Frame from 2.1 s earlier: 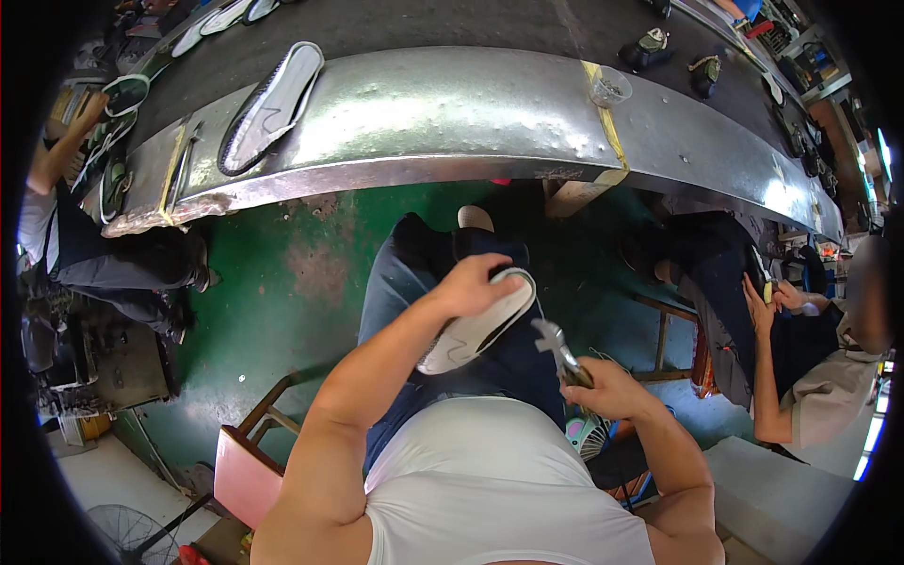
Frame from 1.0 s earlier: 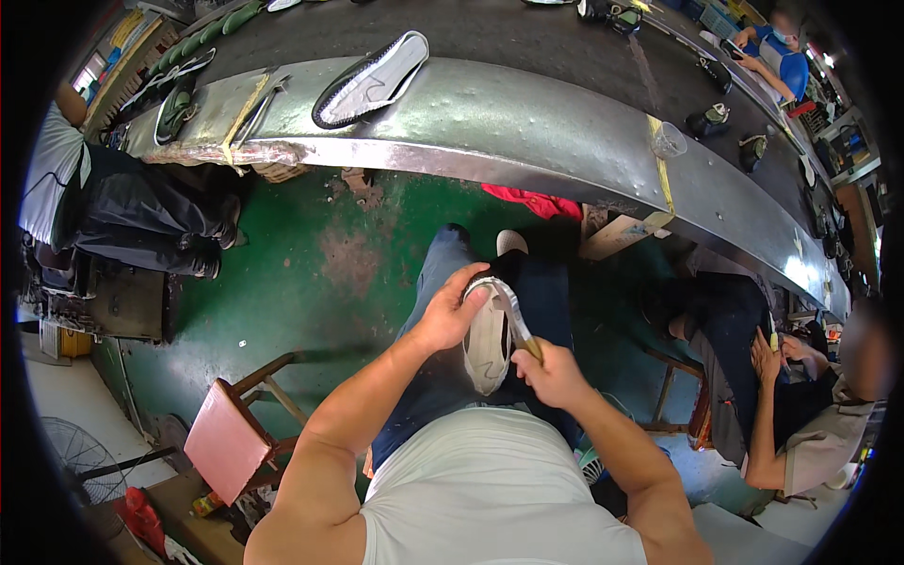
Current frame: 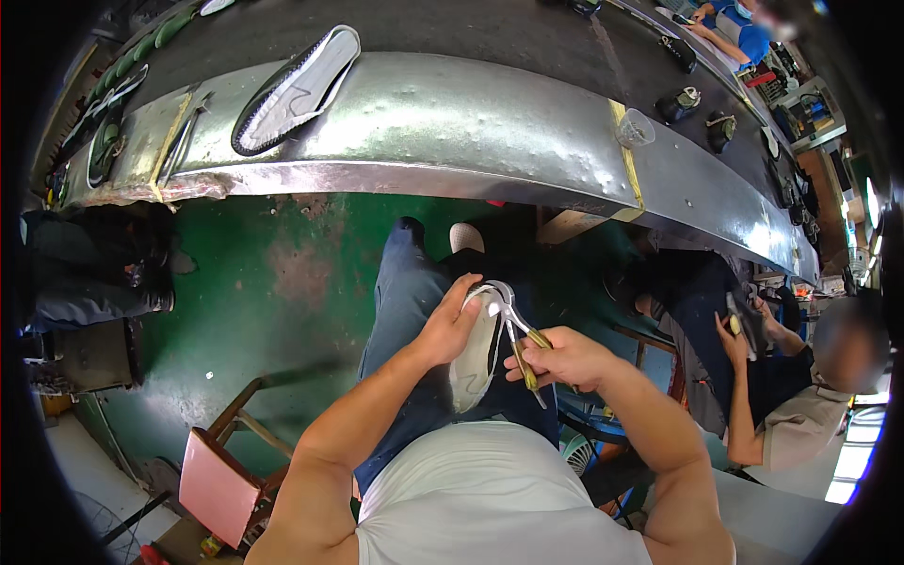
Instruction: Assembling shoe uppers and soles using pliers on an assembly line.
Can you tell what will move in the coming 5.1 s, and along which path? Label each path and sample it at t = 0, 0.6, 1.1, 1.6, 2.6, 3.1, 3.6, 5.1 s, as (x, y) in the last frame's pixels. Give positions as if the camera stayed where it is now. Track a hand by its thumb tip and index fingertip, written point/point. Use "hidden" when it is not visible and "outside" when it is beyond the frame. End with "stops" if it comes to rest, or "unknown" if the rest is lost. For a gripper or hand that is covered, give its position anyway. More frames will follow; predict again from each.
metal lasting pliers: (517, 331) (516, 336) (515, 361) (504, 423) (504, 423) (504, 423) (504, 423) (552, 393)
left hand: (477, 302)/(478, 280) (482, 304)/(488, 282) (462, 302)/(468, 284) (467, 377)/(463, 324) (458, 319)/(463, 320) (464, 305)/(476, 305) (470, 300)/(490, 304) (472, 346)/(478, 338)
right hand: (521, 353)/(514, 356) (504, 356)/(510, 362) (517, 396)/(518, 394) (510, 334)/(481, 370) (503, 338)/(481, 348) (504, 345)/(488, 359) (485, 383)/(494, 326) (552, 424)/(546, 416)

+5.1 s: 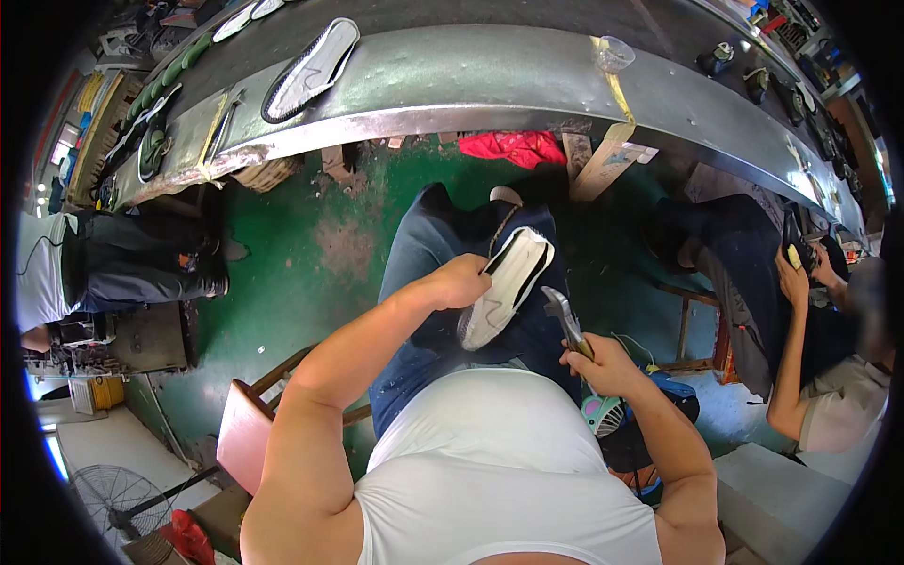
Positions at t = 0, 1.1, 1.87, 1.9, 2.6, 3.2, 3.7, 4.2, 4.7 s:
metal lasting pliers: (568, 323) (543, 280) (524, 301) (525, 300) (558, 310) (544, 299) (537, 305) (546, 292) (524, 286)
left hand: (485, 277)/(494, 273) (495, 283)/(498, 253) (488, 321)/(468, 276) (487, 324)/(468, 276) (500, 296)/(493, 257) (496, 289)/(494, 275) (497, 311)/(490, 258) (508, 297)/(491, 254) (497, 281)/(499, 241)
right hand: (570, 359)/(566, 353) (552, 307)/(559, 294) (532, 307)/(541, 314) (534, 310)/(542, 318) (562, 340)/(564, 335) (553, 327)/(561, 336) (556, 316)/(557, 304) (563, 311)/(561, 285) (517, 308)/(515, 314)

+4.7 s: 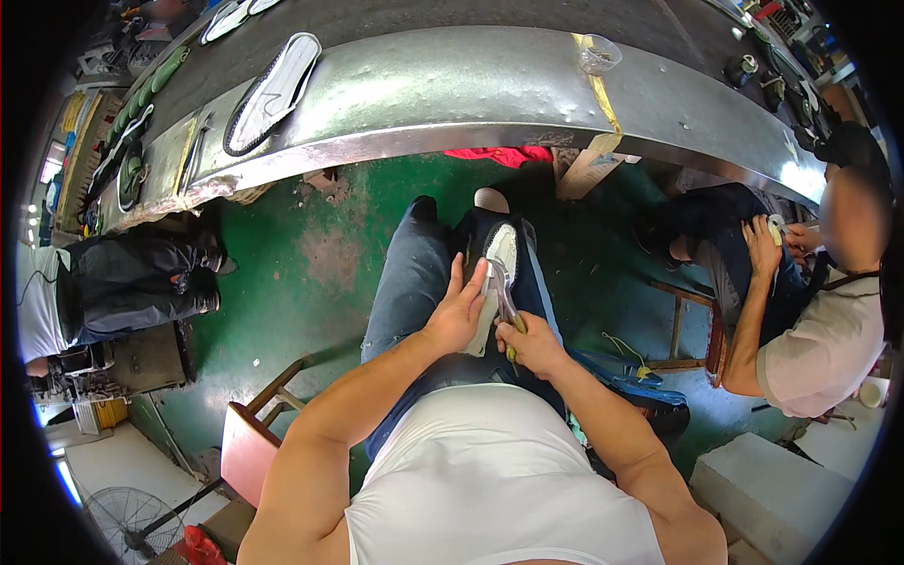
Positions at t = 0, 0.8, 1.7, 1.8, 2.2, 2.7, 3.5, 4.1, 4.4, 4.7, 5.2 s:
metal lasting pliers: (506, 304) (544, 290) (510, 305) (517, 301) (594, 260) (678, 93) (673, 107) (673, 116) (662, 105) (656, 93) (595, 232)
black shoe on green last, white insole: (492, 285) (494, 285) (489, 291) (489, 289) (454, 256) (412, 28) outside stops
black shoe on green last, white insole: hidden hidden hidden hidden outside outside outside outside outside (378, 103) (477, 315)
left hand: (479, 298)/(479, 257) (487, 297)/(496, 261) (490, 315)/(466, 267) (490, 298)/(464, 260) (444, 221)/(461, 220) outside outside outside outside (375, 154)/(376, 135) (515, 300)/(492, 258)
right hand: (500, 326)/(498, 331) (564, 314)/(550, 313) (517, 318)/(533, 318) (524, 320)/(537, 325) (598, 280)/(586, 290) (683, 110)/(700, 105) (676, 128)/(695, 119) (674, 134)/(692, 124) (665, 125)/(684, 118) (658, 110)/(678, 105) (595, 252)/(590, 255)

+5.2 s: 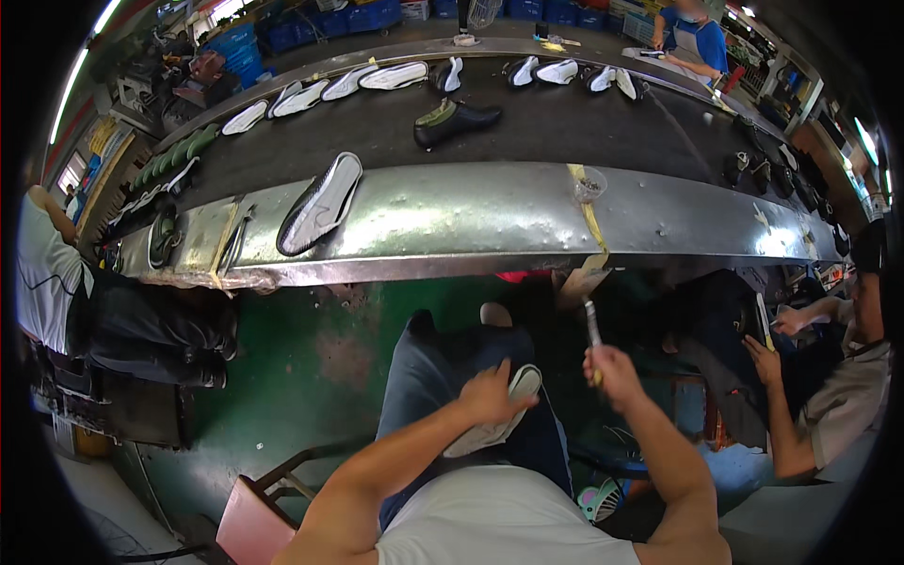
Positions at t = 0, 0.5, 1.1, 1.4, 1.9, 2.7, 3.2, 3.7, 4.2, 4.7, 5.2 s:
metal lasting pliers: (593, 335) (530, 414) (498, 400) (500, 398) (490, 383) (536, 397) (516, 367) (531, 390) (546, 428) (517, 429) (533, 395)
black shoe on green last, white insole: (494, 412) (477, 404) (471, 407) (473, 405) (470, 403) (483, 419) (488, 414) (493, 409) (512, 409) (507, 397) (511, 396)
left hand: (528, 398)/(505, 364) (480, 390)/(470, 341) (459, 374)/(459, 351) (459, 373)/(456, 346) (449, 371)/(446, 346) (494, 455)/(477, 400) (498, 428)/(469, 379) (478, 399)/(481, 403) (504, 448)/(480, 400) (474, 397)/(476, 389) (495, 408)/(492, 381)
right hand: (594, 351)/(590, 354) (536, 445)/(529, 432) (500, 421)/(502, 422) (505, 419)/(497, 423) (495, 399)/(500, 388) (525, 429)/(525, 400) (504, 397)/(504, 378) (511, 414)/(516, 405) (554, 443)/(556, 430) (535, 443)/(538, 433) (549, 415)/(555, 404)

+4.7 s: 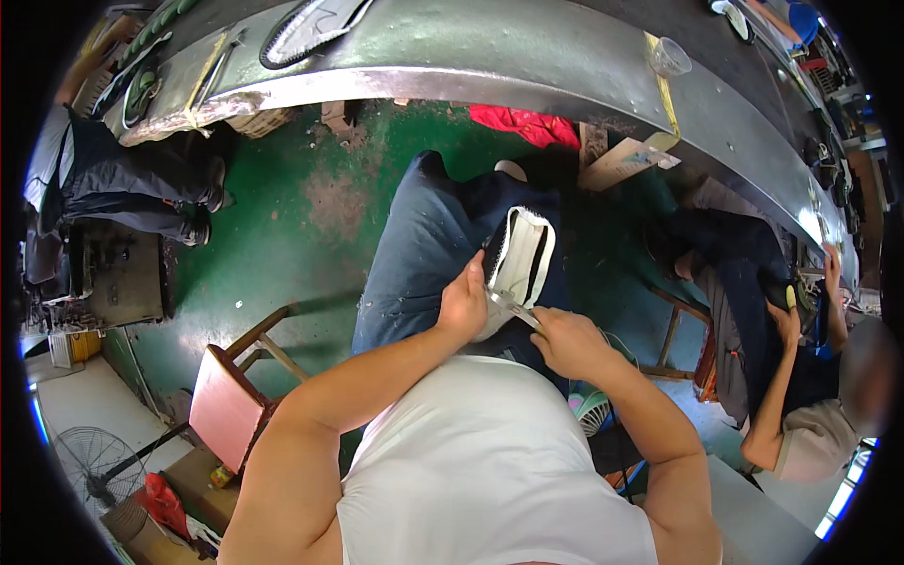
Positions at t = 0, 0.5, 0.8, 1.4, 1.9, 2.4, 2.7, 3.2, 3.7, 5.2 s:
metal lasting pliers: (520, 312) (545, 275) (562, 244) (566, 291) (568, 306) (537, 304) (519, 298) (523, 272) (531, 240) (538, 275)
left hand: (477, 262)/(480, 253) (499, 281)/(501, 247) (508, 292)/(524, 258) (477, 308)/(475, 244) (505, 275)/(499, 246) (488, 287)/(489, 268) (488, 267)/(485, 243) (497, 271)/(495, 226) (503, 278)/(520, 251) (501, 244)/(505, 236)
right hand: (537, 334)/(542, 323) (559, 304)/(567, 293) (559, 286)/(570, 286) (559, 314)/(561, 323) (568, 338)/(565, 331) (557, 333)/(564, 322) (521, 318)/(529, 315) (519, 299)/(520, 297) (537, 258)/(546, 273) (543, 302)/(538, 301)

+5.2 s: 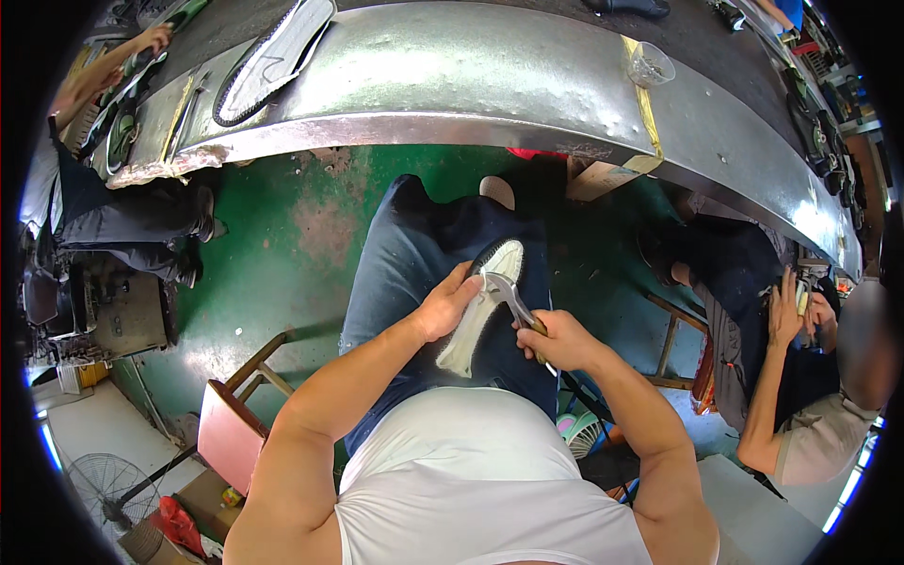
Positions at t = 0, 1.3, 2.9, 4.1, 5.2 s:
metal lasting pliers: (517, 308) (541, 333) (721, 135) (716, 141) (598, 293)
black shoe on green last, white insole: (479, 307) (492, 316) outside outside outside
black shoe with white insole: hidden hidden outside outside (473, 320)
left hand: (478, 278)/(484, 266) (512, 283)/(503, 275) outside outside (525, 288)/(515, 243)
right hand: (523, 336)/(518, 333) (540, 352)/(533, 361) (724, 152)/(742, 151) (719, 158)/(734, 155) (589, 320)/(581, 310)

